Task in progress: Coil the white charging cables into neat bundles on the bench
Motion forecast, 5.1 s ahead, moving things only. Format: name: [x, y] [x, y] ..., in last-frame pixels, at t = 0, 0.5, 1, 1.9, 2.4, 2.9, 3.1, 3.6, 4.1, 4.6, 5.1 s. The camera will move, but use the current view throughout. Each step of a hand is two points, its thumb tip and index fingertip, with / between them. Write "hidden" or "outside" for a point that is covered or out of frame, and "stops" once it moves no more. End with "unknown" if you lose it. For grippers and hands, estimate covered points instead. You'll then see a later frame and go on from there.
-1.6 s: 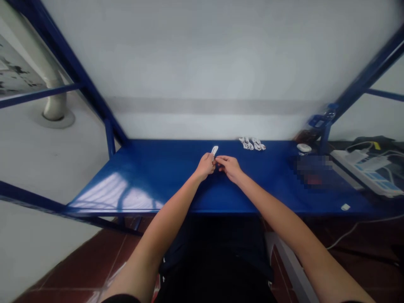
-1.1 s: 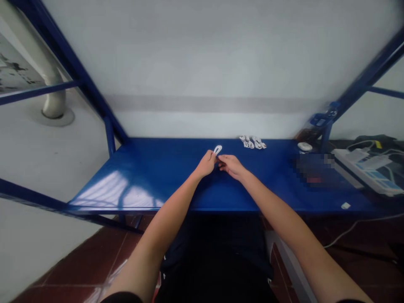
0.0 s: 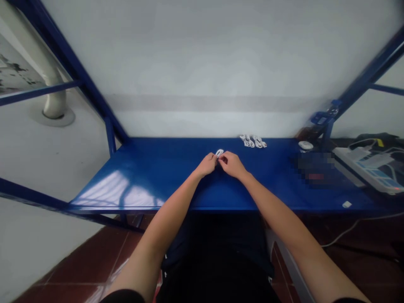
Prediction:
white charging cable: [218, 155] [222, 156] [222, 158] [223, 160] [197, 151] [172, 143] [166, 143] [164, 146] stops
white charging cable: [245, 141] [245, 141] [245, 141] [245, 141] [245, 141] [245, 141] [243, 140] [217, 148] [211, 151] stops
left hand: [218, 155]/[216, 160] [222, 156]/[219, 161] [221, 155]/[217, 160] [225, 157]/[219, 168] [198, 154]/[196, 155] [172, 146]/[170, 146] [169, 146]/[163, 144] [213, 146]/[215, 152] [216, 147]/[214, 152] [219, 152]/[215, 157] [216, 152]/[214, 156]
right hand: [219, 161]/[219, 162] [221, 162]/[222, 160] [220, 162]/[221, 161] [233, 150]/[233, 151] [266, 158]/[265, 158] [244, 144]/[246, 140] [242, 145]/[246, 144] [222, 151]/[222, 151] [217, 158]/[215, 156] [219, 156]/[218, 156] [219, 157]/[219, 160]

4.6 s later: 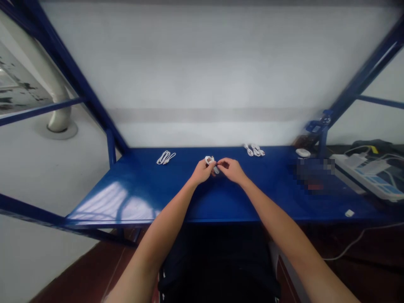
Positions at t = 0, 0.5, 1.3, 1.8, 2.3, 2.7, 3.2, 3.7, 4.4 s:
white charging cable: [212, 164] [211, 164] [214, 167] [205, 161] [206, 161] [181, 154] [179, 156] [172, 154] [170, 157]
white charging cable: [249, 150] [249, 150] [249, 150] [249, 150] [249, 150] [249, 150] [249, 150] [245, 150] [213, 162]
left hand: [218, 162]/[214, 167] [215, 161]/[213, 166] [218, 165]/[217, 168] [210, 157]/[210, 160] [208, 155]/[210, 162] [183, 162]/[182, 161] [184, 159]/[181, 151] [174, 156]/[172, 150] [216, 161]/[214, 169]
right hand: [218, 166]/[218, 166] [219, 166]/[218, 169] [219, 166]/[220, 168] [214, 168]/[213, 170] [226, 162]/[225, 163] [266, 165]/[267, 165] [251, 154]/[255, 151] [246, 156]/[246, 153] [215, 167]/[217, 167]

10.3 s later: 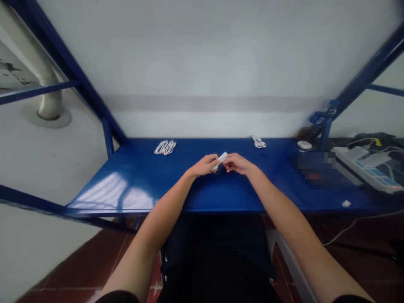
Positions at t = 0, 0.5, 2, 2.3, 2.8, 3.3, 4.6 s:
white charging cable: [220, 162] [217, 159] [216, 155] [217, 156] [209, 155] [174, 146] [167, 147]
white charging cable: [257, 141] [257, 141] [257, 141] [257, 141] [257, 141] [257, 141] [216, 156]
left hand: [223, 160]/[218, 165] [221, 155]/[218, 162] [216, 153]/[214, 160] [219, 155]/[215, 162] [209, 156]/[206, 159] [175, 150]/[171, 148] [219, 155]/[219, 160]
right hand: [222, 163]/[222, 162] [221, 161]/[220, 160] [217, 157]/[218, 156] [220, 159]/[218, 160] [247, 146]/[245, 147] [266, 155]/[266, 156] [215, 159]/[216, 157]

